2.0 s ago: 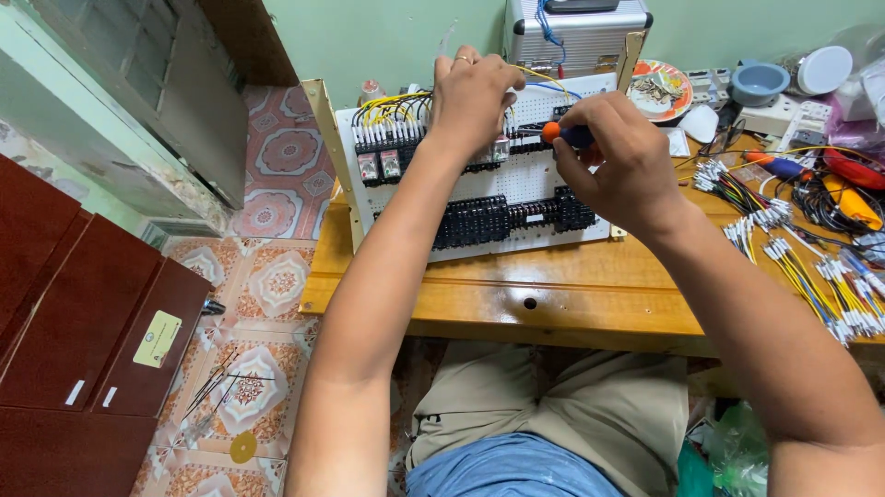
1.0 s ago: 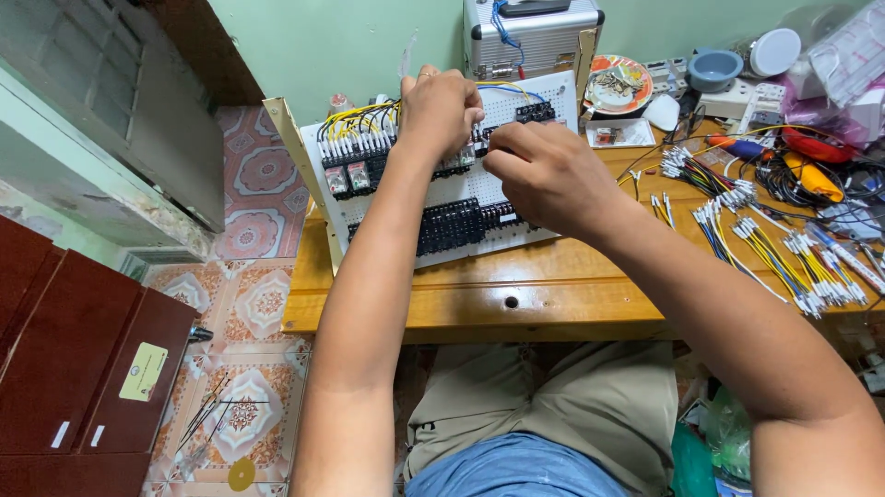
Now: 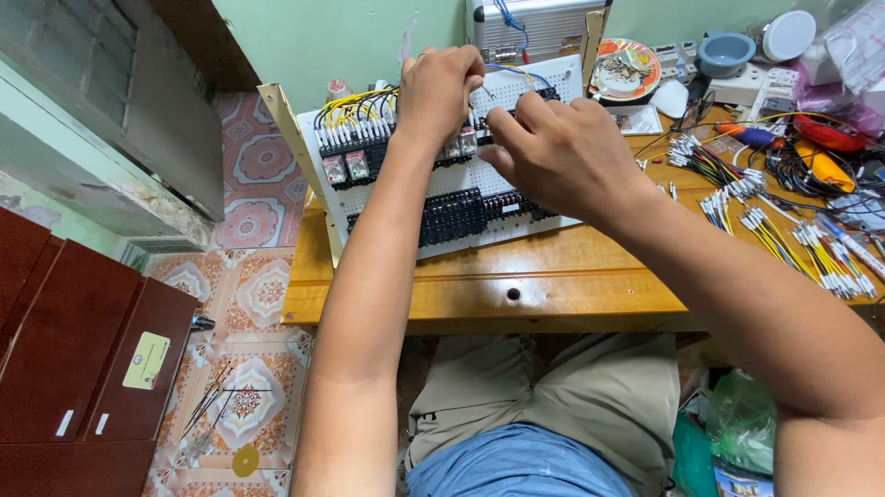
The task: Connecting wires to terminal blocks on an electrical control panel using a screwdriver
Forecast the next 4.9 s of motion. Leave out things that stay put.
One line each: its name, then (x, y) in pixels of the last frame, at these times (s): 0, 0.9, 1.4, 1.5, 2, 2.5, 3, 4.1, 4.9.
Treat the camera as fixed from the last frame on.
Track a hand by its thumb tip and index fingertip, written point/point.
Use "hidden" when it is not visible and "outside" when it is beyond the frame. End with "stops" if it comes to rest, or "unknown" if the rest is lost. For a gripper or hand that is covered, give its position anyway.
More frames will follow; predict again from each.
orange and blue screwdriver: (484, 138) (485, 140) (484, 140) (484, 139) (494, 136) (505, 133) (500, 135) hidden hidden
long yellow wire with white ends: (501, 65) (489, 62) (489, 62) (490, 63) (483, 58) (485, 58) (484, 57) (484, 57) (473, 53)
left hand: (474, 75)/(475, 79) (457, 96)/(472, 106) (468, 98)/(472, 104) (475, 102)/(473, 104) (459, 102)/(471, 109) stops
right hand: (483, 149)/(509, 131) (492, 137)/(510, 131) (516, 135)/(504, 126) (488, 148)/(498, 118) (509, 132)/(494, 112) (510, 130)/(530, 133) (506, 134)/(527, 136) (513, 128)/(502, 131) (509, 133)/(487, 129)

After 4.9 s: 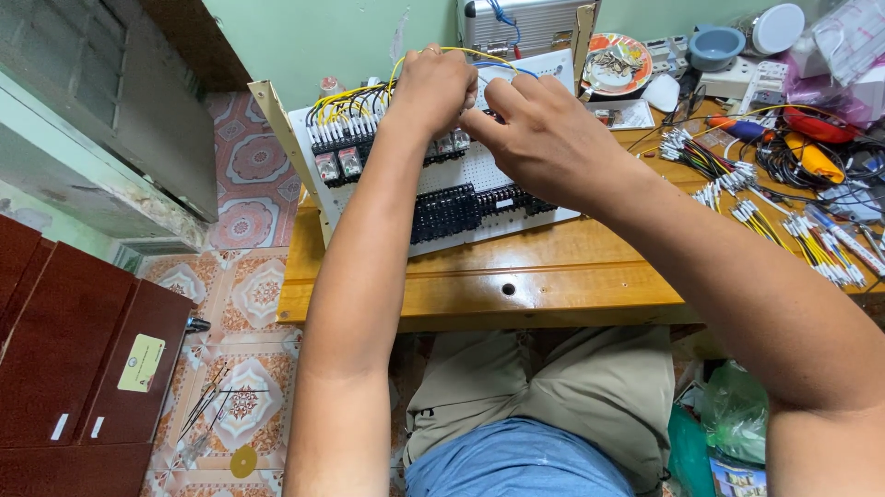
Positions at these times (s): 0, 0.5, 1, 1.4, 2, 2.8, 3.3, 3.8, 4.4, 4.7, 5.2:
long yellow wire with white ends: (463, 48) (484, 56) (471, 51) (470, 53) (468, 52) (457, 47) (456, 48) (454, 48) (456, 48) (455, 49) (467, 47)
left hand: (453, 94)/(461, 103) (454, 80)/(466, 84) (456, 84)/(472, 88) (457, 86)/(475, 86) (456, 91)/(470, 93) (455, 93)/(479, 89) (459, 92)/(480, 89) (459, 92)/(480, 90) (448, 93)/(482, 87) (451, 99)/(482, 85) (458, 73)/(474, 73)
right hand: (499, 127)/(477, 123) (504, 131)/(499, 125) (479, 139)/(501, 127) (486, 147)/(491, 116) (477, 139)/(502, 119) (495, 118)/(491, 120) (493, 127)/(512, 126) (489, 133)/(508, 129) (467, 134)/(495, 131) (469, 127)/(471, 122) (503, 126)/(491, 130)

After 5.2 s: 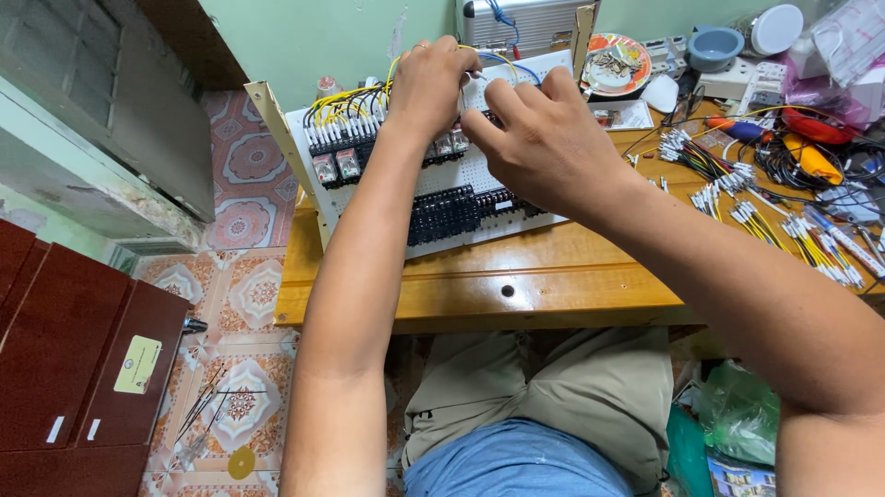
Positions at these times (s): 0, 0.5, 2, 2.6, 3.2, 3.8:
orange and blue screwdriver: (478, 133) (479, 131) (481, 129) (471, 132) (468, 118) (458, 120)
long yellow wire with white ends: (467, 47) (462, 41) (429, 49) stops
left hand: (459, 72)/(474, 73) (458, 84)/(474, 71) (388, 87)/(388, 84) (385, 88)/(383, 87) (389, 91)/(385, 97) (390, 94)/(385, 95)
right hand: (505, 127)/(493, 131) (476, 140)/(494, 116) (482, 131)/(485, 96) (476, 133)/(480, 117) (478, 111)/(499, 118) (464, 115)/(484, 118)

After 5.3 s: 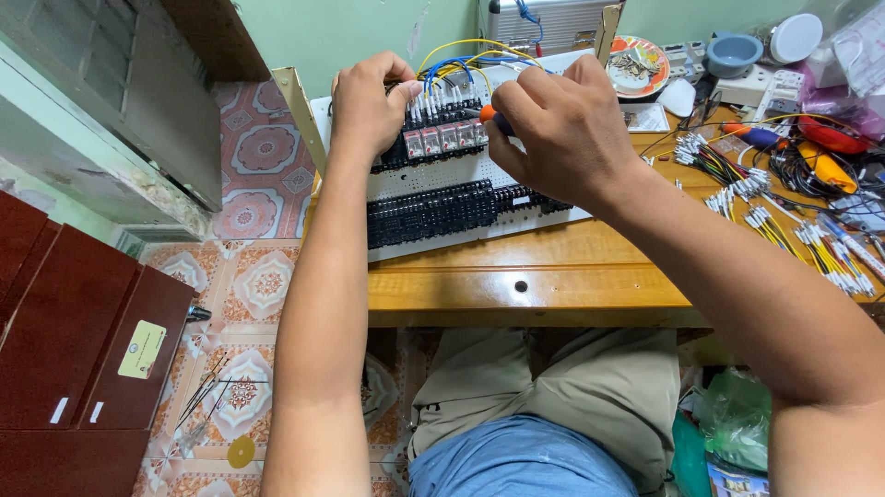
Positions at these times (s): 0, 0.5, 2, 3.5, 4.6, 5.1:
left hand: (418, 84)/(411, 88) (417, 84)/(412, 87) (413, 87)/(406, 87) (406, 72)/(399, 71) stops
right hand: (487, 111)/(518, 116) (474, 119)/(504, 119) (419, 125)/(412, 104) (417, 123)/(403, 83) (430, 122)/(403, 84) (425, 116)/(427, 124)

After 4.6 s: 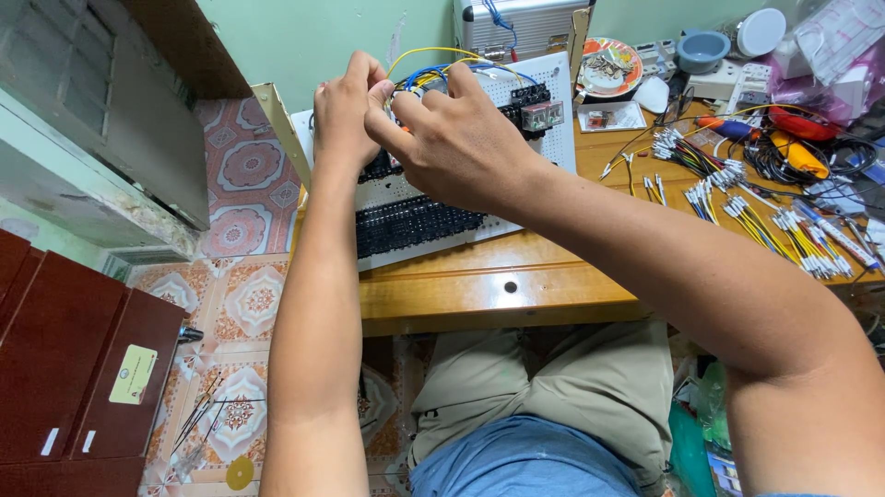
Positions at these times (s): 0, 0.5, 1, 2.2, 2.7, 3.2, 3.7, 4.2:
orange and blue screwdriver: hidden hidden (557, 103) (560, 74) outside (774, 187) (830, 316) (734, 284)
long yellow wire with white ends: (429, 48) (430, 48) (428, 45) (509, 136) (547, 99) (614, 257) (653, 316) (636, 316)
left hand: (385, 87)/(379, 87) (385, 86)/(382, 85) (384, 78)/(380, 80) (502, 190)/(500, 196) (510, 175)/(509, 179) (576, 316)/(567, 318) (589, 350)/(578, 352) (608, 371)/(606, 358)
right hand: (409, 132)/(380, 96) (403, 126)/(406, 134) (571, 133)/(592, 127) (516, 80)/(503, 87) outside (687, 172)/(691, 166) (743, 282)/(752, 275) (661, 268)/(678, 272)

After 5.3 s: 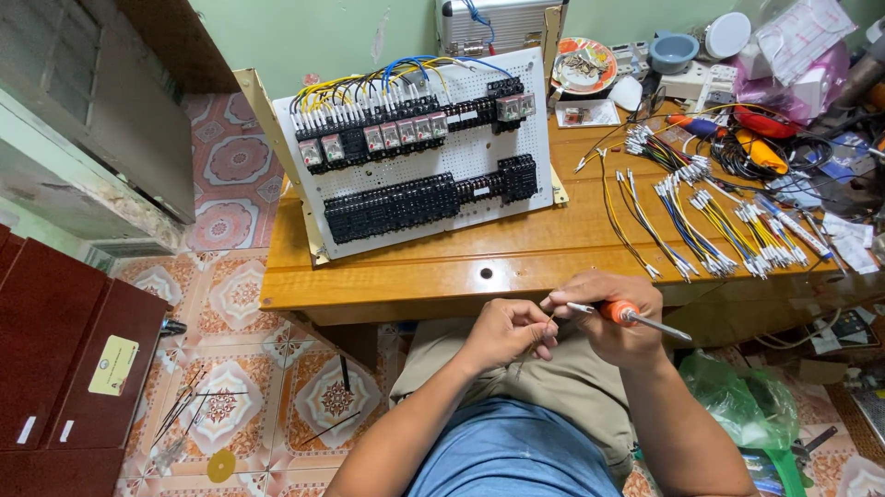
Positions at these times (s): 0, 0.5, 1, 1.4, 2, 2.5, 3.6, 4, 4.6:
orange and blue screwdriver: (621, 313) (624, 334) (690, 307) (690, 323) (775, 336) (701, 302) (689, 294) (720, 311) (646, 254)
long yellow wire with white ends: (556, 316) (555, 326) (588, 324) (586, 328) (654, 269) (632, 224) (619, 222) (614, 216) (614, 216)
left hand: (555, 329)/(555, 327) (553, 334)/(555, 333) (557, 359)/(554, 354) (556, 347)/(554, 348) (574, 227)/(587, 231) (602, 177)/(611, 178) (598, 180)/(608, 175) (606, 181)/(621, 165) (338, 33)/(345, 16)
right hand: (553, 309)/(556, 304) (561, 333)/(554, 330) (621, 295)/(622, 289) (620, 311)/(623, 304) (720, 308)/(728, 307) (667, 281)/(675, 280) (663, 274)/(672, 269) (693, 295)/(697, 287) (639, 278)/(651, 249)

